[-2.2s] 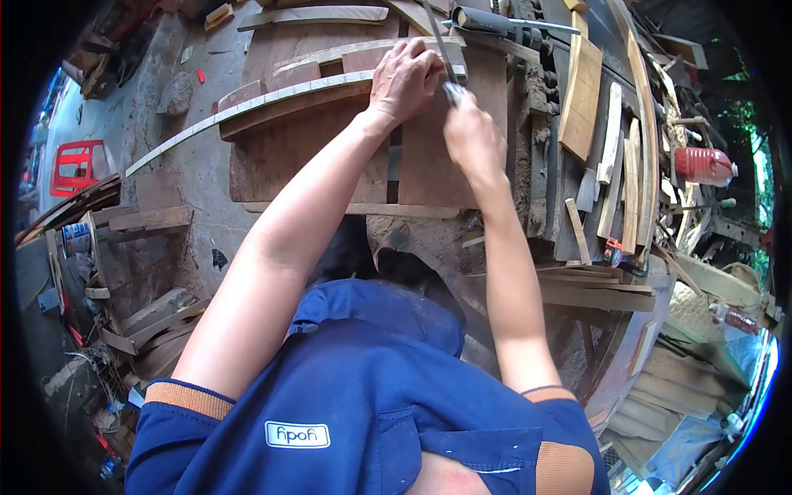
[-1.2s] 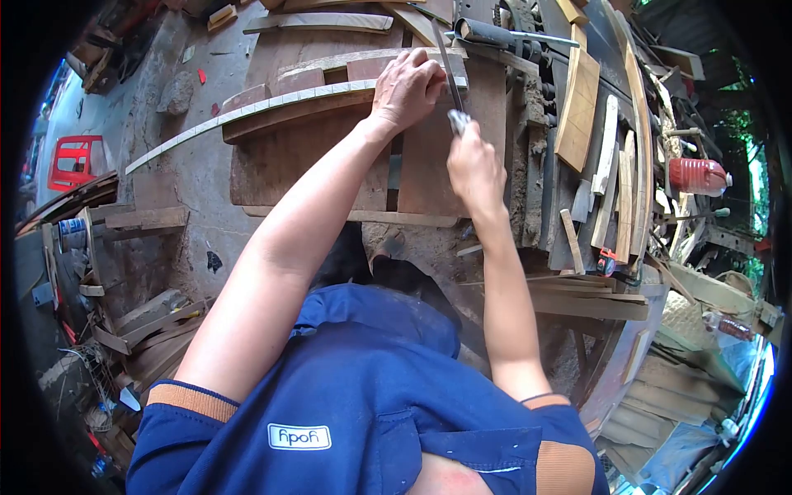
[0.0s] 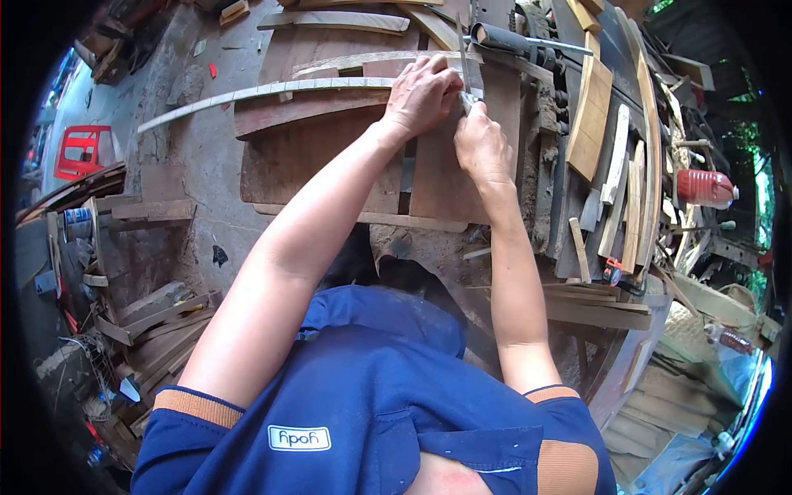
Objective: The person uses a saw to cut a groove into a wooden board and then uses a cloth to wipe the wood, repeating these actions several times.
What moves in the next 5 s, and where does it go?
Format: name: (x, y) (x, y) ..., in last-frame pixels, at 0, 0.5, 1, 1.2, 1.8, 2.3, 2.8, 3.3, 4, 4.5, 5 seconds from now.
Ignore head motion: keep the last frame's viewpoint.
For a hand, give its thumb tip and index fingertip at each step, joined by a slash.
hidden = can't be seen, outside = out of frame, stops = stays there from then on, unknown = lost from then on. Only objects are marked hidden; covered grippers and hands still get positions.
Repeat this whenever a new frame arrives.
hand saw with cloth-wrapped handle: (465, 69) (462, 64) (465, 80) (464, 71) (467, 80) (530, 28) (449, 50) (506, 50) (450, 51) (447, 58) (477, 51)
long thin marked wooden strip: (303, 84) (304, 98) (307, 96) (308, 97) (308, 100) (291, 102) (269, 107) (301, 95) (383, 77) stops
left hand: (455, 92)/(457, 84) (457, 88)/(456, 80) (459, 88)/(457, 80) (460, 89)/(458, 81) (459, 86)/(455, 77) (459, 84)/(454, 81) (323, 82)/(333, 66) (256, 102)/(247, 102) (348, 88)/(346, 75) stops
right hand: (466, 117)/(475, 119) (472, 117)/(476, 118) (476, 134)/(482, 135) (474, 125)/(479, 126) (478, 134)/(483, 137) (527, 80)/(524, 87) (461, 92)/(468, 81) (512, 93)/(518, 92) (459, 97)/(470, 80) (453, 92)/(464, 82) (480, 86)/(491, 85)

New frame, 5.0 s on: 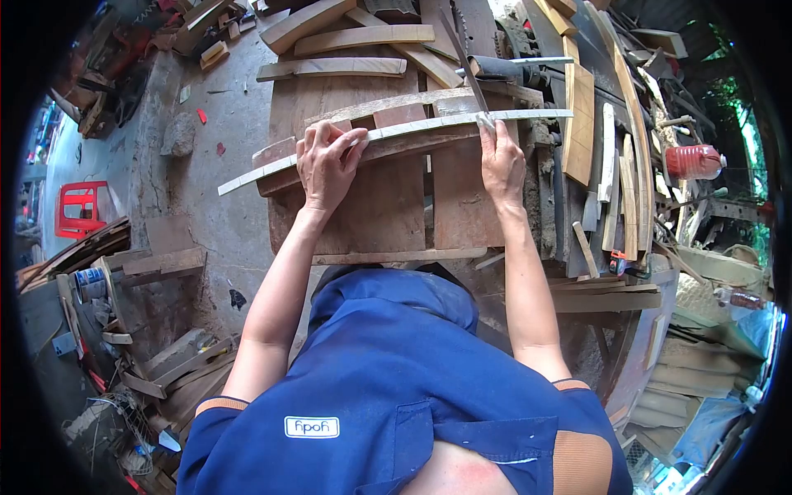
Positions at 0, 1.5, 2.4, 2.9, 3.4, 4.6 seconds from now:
hand saw with cloth-wrapped handle: (476, 90) (484, 80) (484, 83) (433, 111) (429, 122) (461, 114)
long thin marked wooden strip: (396, 129) (393, 128) (393, 131) (397, 132) (401, 132) (416, 129)
left hand: (364, 144)/(362, 133) (363, 141)/(363, 131) (366, 145)/(365, 136) (383, 144)/(381, 135) (417, 140)/(412, 120) (417, 134)/(446, 123)
right hand: (485, 126)/(492, 120) (489, 115)/(493, 111) (487, 122)/(492, 119) (448, 150)/(455, 149) (444, 165)/(453, 166) (470, 157)/(476, 163)

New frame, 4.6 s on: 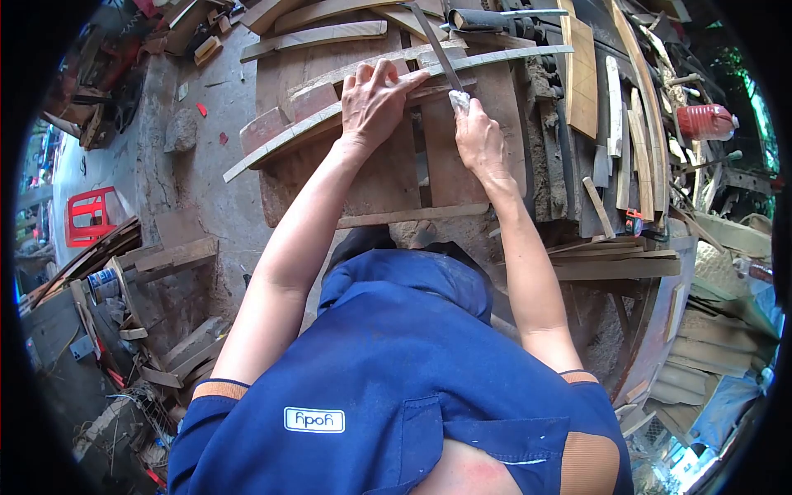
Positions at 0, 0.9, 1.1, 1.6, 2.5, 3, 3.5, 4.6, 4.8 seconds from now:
hand saw with cloth-wrapped handle: (445, 64) (461, 63) (460, 67) (457, 71) (438, 71) (446, 81) (435, 93) (423, 75) (428, 79)
left hand: (401, 88)/(429, 73) (412, 88)/(442, 69) (410, 94)/(438, 75) (431, 88)/(432, 69) (432, 82)/(430, 72) (420, 84)/(420, 72) stops
right hand: (459, 107)/(468, 114) (470, 104)/(477, 111) (469, 107)/(476, 114) (467, 112)/(473, 118) (460, 118)/(464, 117) (463, 127)/(472, 129) (458, 138)/(462, 139) (452, 120)/(452, 120) (453, 124)/(455, 123)

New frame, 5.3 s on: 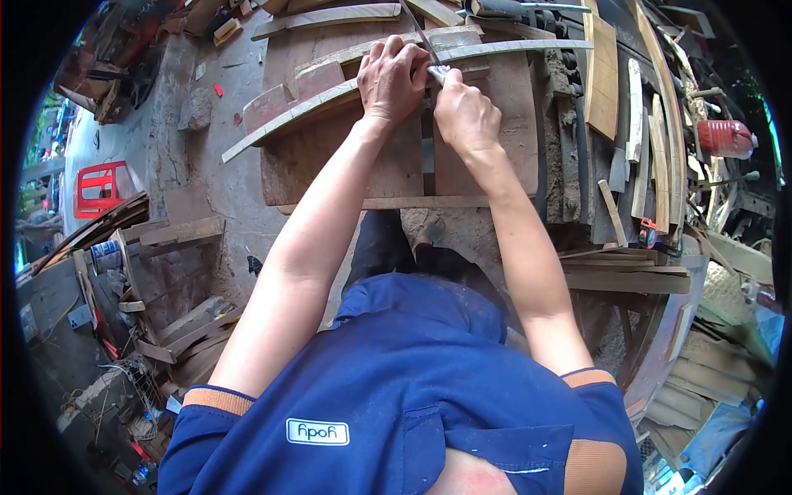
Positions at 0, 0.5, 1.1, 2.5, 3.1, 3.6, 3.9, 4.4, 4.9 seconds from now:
hand saw with cloth-wrapped handle: (428, 47) (438, 64) (426, 44) (434, 57) (434, 56) (428, 43) (439, 61) (431, 47) (440, 62)
right hand: (454, 94)/(459, 95) (461, 110)/(464, 110) (451, 89)/(455, 88) (457, 99)/(460, 98) (460, 112)/(465, 108) (450, 89)/(456, 88) (461, 112)/(467, 107) (458, 95)/(463, 95) (465, 114)/(469, 112)

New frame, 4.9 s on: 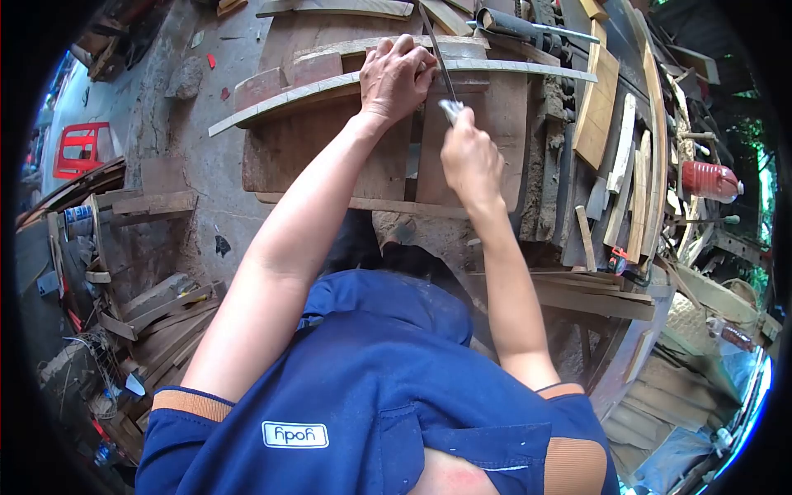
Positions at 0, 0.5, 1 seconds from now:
hand saw with cloth-wrapped handle: (443, 71) (438, 53) (456, 44)
right hand: (458, 126)/(463, 125) (455, 107)/(459, 107) (463, 93)/(472, 97)

